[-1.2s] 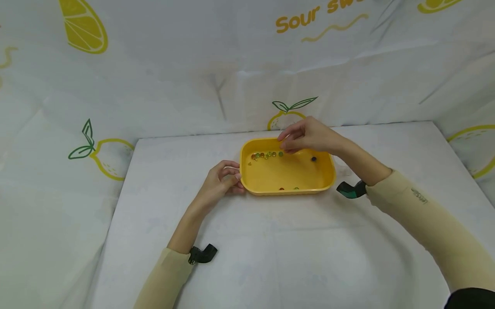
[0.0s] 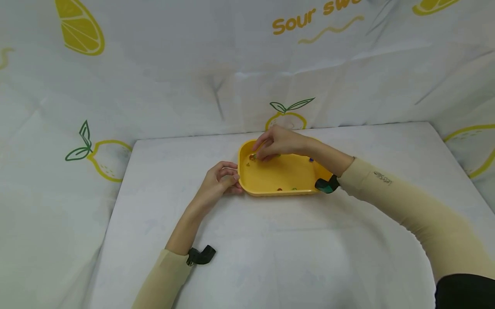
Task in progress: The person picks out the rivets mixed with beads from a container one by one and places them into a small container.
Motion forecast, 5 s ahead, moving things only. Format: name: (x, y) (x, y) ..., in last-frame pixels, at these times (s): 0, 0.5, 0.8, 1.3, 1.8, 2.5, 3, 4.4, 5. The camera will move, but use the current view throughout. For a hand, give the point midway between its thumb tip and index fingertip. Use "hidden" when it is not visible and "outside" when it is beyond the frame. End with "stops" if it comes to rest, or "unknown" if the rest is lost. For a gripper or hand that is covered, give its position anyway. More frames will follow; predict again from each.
right hand: (261, 154) (254, 160) (252, 162) (252, 166) (254, 168) (258, 167) (257, 168) (260, 172) (262, 172)

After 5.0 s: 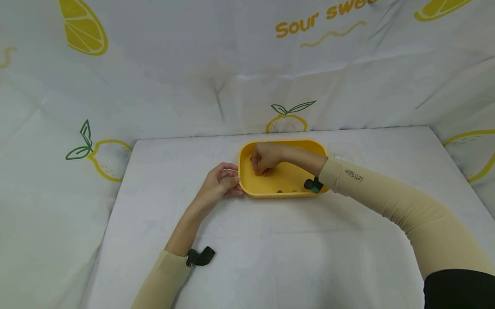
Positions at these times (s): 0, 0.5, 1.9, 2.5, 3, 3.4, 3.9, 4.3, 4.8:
small metal rivet: hidden hidden (271, 156) (294, 149) (320, 150) (329, 153) (342, 155) hidden hidden
right hand: (262, 174) (262, 172) (279, 155) (303, 147) (326, 147) (336, 150) (351, 150) (360, 149) (363, 152)

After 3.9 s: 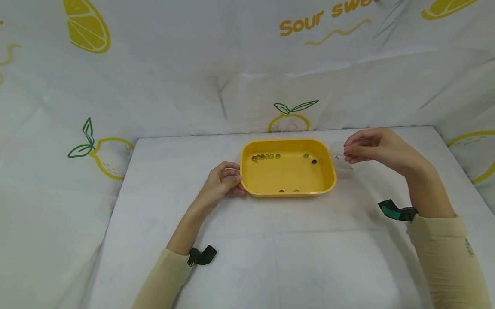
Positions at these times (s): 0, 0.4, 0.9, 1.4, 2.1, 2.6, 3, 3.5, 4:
right hand: (354, 150) (363, 149) (366, 152) (367, 155) (366, 156) (359, 153) (340, 150) (317, 148) (293, 148)

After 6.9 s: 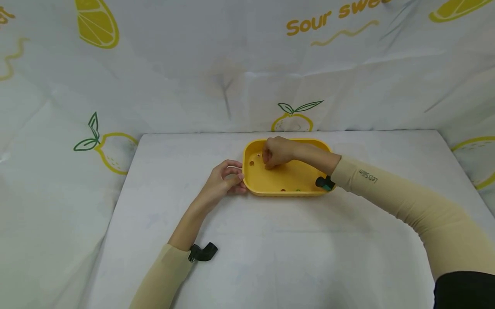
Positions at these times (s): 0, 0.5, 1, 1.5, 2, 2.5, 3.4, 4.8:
small metal rivet: hidden hidden hidden (271, 159) (291, 153) (321, 152) (345, 154) (342, 161)
right hand: (273, 167) (277, 168) (275, 168) (278, 161) (298, 154) (329, 151) (354, 150) (359, 154)

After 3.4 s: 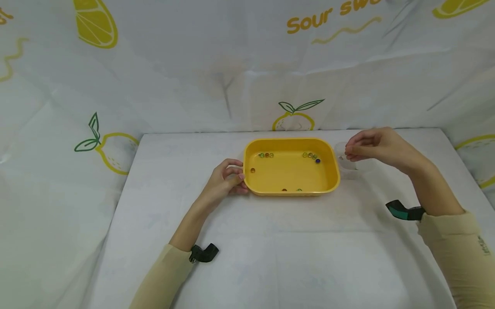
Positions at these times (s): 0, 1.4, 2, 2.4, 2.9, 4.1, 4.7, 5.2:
right hand: (356, 150) (361, 153) (362, 153) (361, 153) (357, 154) (331, 141) (308, 141) (292, 143)

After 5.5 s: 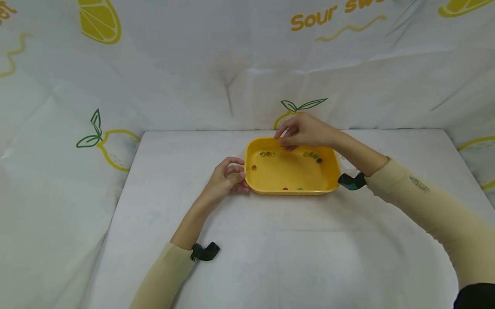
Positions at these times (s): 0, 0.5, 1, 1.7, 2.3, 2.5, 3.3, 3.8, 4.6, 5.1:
small metal rivet: (260, 153) (260, 153) hidden hidden (257, 163) (258, 164) (262, 166) (266, 165) (279, 152) (292, 150)
right hand: (285, 142) (272, 149) (265, 155) (267, 159) (265, 165) (265, 166) (269, 165) (272, 163) (285, 150) (300, 148)

